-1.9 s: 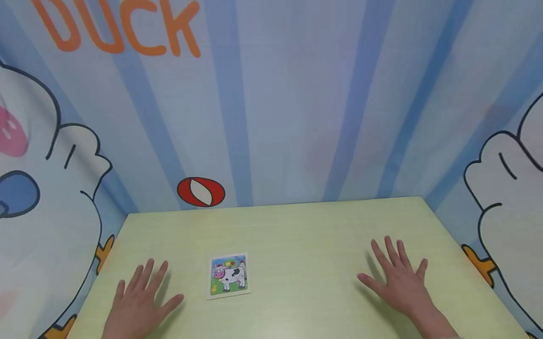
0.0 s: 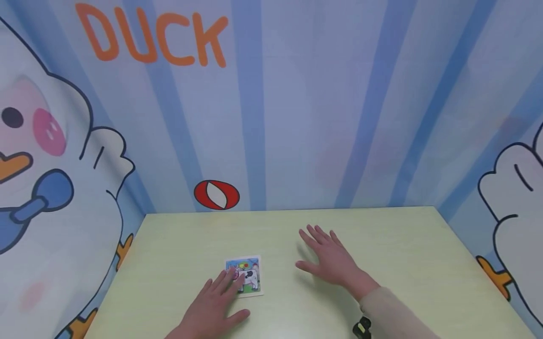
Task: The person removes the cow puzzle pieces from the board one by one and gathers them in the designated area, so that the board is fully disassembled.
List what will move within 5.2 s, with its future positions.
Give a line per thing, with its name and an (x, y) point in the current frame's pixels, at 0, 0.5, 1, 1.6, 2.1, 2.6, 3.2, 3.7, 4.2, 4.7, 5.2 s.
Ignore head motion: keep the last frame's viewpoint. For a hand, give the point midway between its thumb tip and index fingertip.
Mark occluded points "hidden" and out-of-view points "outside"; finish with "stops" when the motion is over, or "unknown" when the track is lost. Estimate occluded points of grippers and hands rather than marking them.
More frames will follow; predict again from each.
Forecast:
left hand: (250, 285) (258, 283) (261, 279) (261, 280) (261, 279) (261, 280) (262, 279) stops
right hand: (296, 241) (270, 241) (251, 244) (243, 251) (238, 255) stops

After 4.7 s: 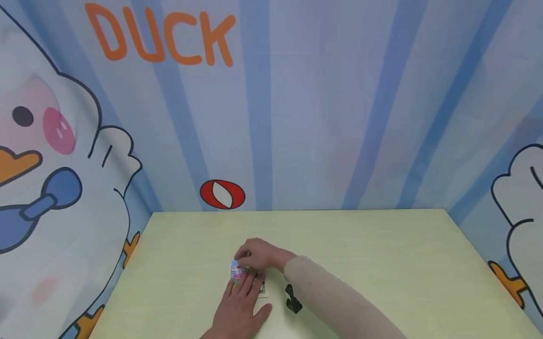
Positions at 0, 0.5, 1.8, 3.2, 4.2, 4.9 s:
blue corner puzzle piece with cow ear: (236, 266) (236, 265) (253, 253) (290, 253) (291, 254) (290, 258)
right hand: (240, 254) (240, 254) (255, 242) (288, 241) (290, 242) (271, 242)

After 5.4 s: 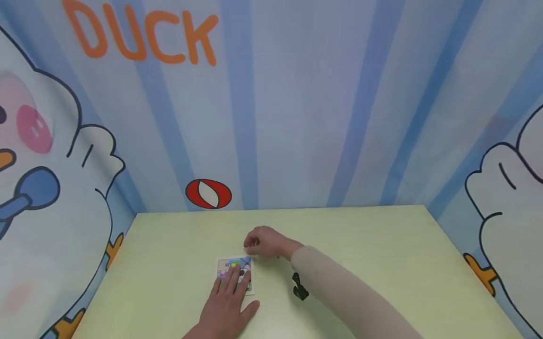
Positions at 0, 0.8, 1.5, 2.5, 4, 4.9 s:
puzzle piece with yellow and green patch: (234, 263) (234, 263) (234, 263) (232, 264) (233, 260) (268, 251)
right hand: (248, 243) (237, 251) (233, 254) (231, 256) (234, 250) (265, 241)

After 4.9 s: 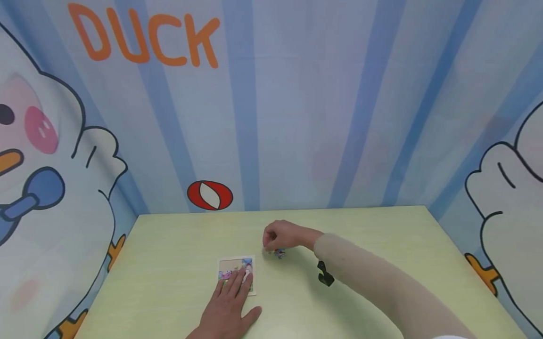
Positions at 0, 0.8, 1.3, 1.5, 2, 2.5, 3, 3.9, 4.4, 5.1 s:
puzzle piece with yellow and green patch: (269, 251) (290, 252) (293, 251) stops
right hand: (266, 242) (286, 243) (288, 243) (289, 243) (293, 244) (293, 244) (281, 241) (252, 250) (245, 255) (245, 257)

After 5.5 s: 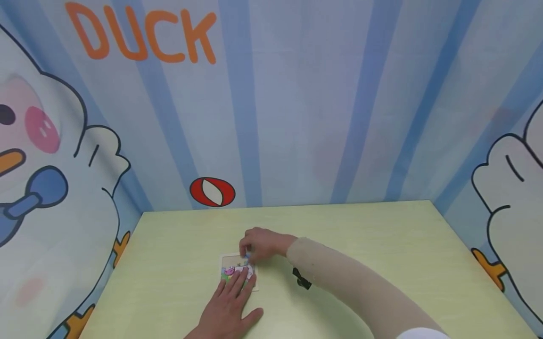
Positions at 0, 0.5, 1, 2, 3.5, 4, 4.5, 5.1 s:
blue corner puzzle piece with pink patch: (248, 258) (247, 258) (247, 258) (259, 252) (309, 246) (315, 246) stops
right hand: (248, 253) (248, 252) (247, 251) (259, 242) (303, 235) (309, 235) (309, 236) (313, 239)

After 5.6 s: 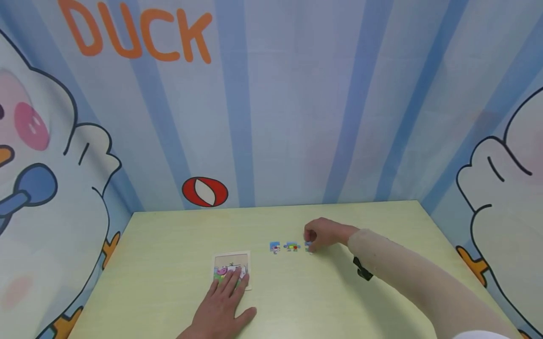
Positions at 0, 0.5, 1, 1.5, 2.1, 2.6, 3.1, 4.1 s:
right hand: (306, 240) (286, 236) (260, 241) (241, 251) (228, 257) (223, 260) stops

